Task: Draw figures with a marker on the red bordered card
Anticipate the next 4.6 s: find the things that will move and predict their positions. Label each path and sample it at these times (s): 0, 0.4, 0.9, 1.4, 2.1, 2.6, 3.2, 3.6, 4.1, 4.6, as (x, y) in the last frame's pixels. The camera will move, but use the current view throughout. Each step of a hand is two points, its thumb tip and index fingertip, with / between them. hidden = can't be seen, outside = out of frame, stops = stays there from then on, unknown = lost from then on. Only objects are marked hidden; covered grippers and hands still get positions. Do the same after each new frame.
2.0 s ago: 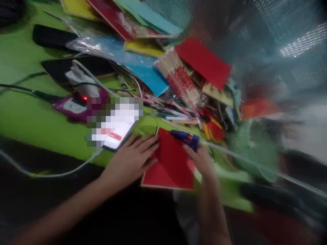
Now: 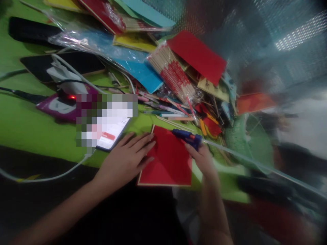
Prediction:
blue hot glue gun: (191, 138) (193, 139) (194, 140) (193, 140) (195, 140) (192, 140) (195, 141) (194, 140) (196, 141) (197, 142)
right hand: (184, 143)/(183, 146) (186, 144)/(184, 145) (188, 145)/(186, 146) (187, 145)/(186, 147) (188, 145)/(187, 149) (186, 145)/(186, 148) (190, 146)/(187, 145) (187, 145)/(186, 147) (189, 146)/(188, 147) (190, 147)/(188, 147)

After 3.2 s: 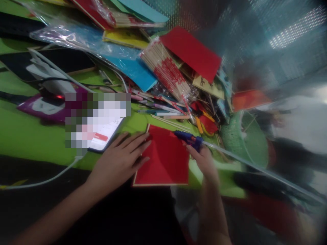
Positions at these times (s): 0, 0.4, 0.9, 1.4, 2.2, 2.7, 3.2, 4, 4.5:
right hand: (186, 145)/(183, 144) (183, 144)/(183, 146) (185, 144)/(184, 146) (187, 145)/(185, 145) (185, 145)/(184, 146) (191, 146)/(193, 153) (189, 146)/(192, 154) (191, 147)/(190, 149) (190, 146)/(192, 153)

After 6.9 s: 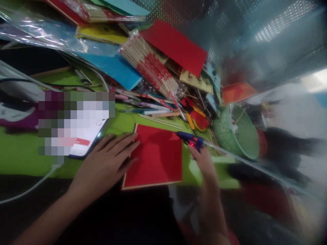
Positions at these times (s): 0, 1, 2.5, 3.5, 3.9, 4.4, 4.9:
right hand: (187, 145)/(192, 153) (190, 146)/(193, 153) (194, 146)/(197, 155) (193, 147)/(196, 153) (193, 147)/(195, 155) (189, 146)/(193, 155) (186, 146)/(190, 154)

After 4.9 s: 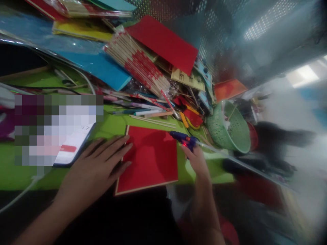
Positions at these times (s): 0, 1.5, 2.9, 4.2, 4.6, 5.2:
blue hot glue gun: (186, 140) (194, 141) (194, 141) (218, 154) (209, 154) (209, 155)
right hand: (181, 145)/(185, 153) (188, 146)/(190, 152) (188, 146)/(191, 152) (216, 152)/(208, 157) (212, 155)/(210, 165) (165, 125)/(163, 126)

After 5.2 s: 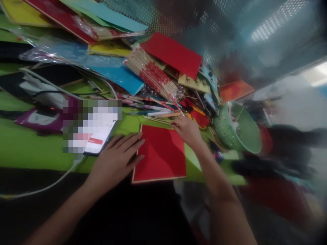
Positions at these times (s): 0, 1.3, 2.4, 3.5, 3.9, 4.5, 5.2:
thin wooden stick: (162, 122) (159, 121) (162, 128) (163, 129) (162, 129) (161, 128) (165, 128)
left hand: (141, 155)/(145, 141) (142, 154)/(146, 142) (141, 156)/(145, 139) (144, 139)/(147, 127) (144, 139)/(144, 126) (144, 138)/(145, 126) (141, 137)/(143, 124)
right hand: (173, 125)/(171, 126) (173, 127)/(173, 129) (182, 127)/(180, 127) (177, 141)/(174, 130) (175, 142)/(174, 130) (174, 143)/(173, 130) (183, 140)/(181, 130)

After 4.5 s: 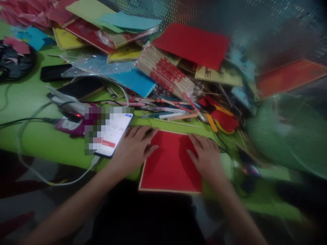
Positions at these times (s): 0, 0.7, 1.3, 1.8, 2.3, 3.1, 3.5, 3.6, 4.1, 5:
left hand: (154, 143)/(157, 129) (152, 142)/(154, 128) (151, 141)/(154, 129) (151, 140)/(154, 129) (152, 140)/(155, 129) (150, 149)/(153, 144) (151, 149)/(152, 145) (151, 149)/(152, 145) (151, 149)/(153, 143) (151, 149)/(155, 140)
right hand: (189, 149)/(189, 134) (200, 147)/(198, 135) (197, 148)/(196, 136) (197, 148)/(196, 136) (195, 149)/(195, 136) (159, 141)/(156, 129) (156, 142)/(155, 129) (157, 142)/(155, 129) (159, 142)/(158, 131) (161, 142)/(159, 130)

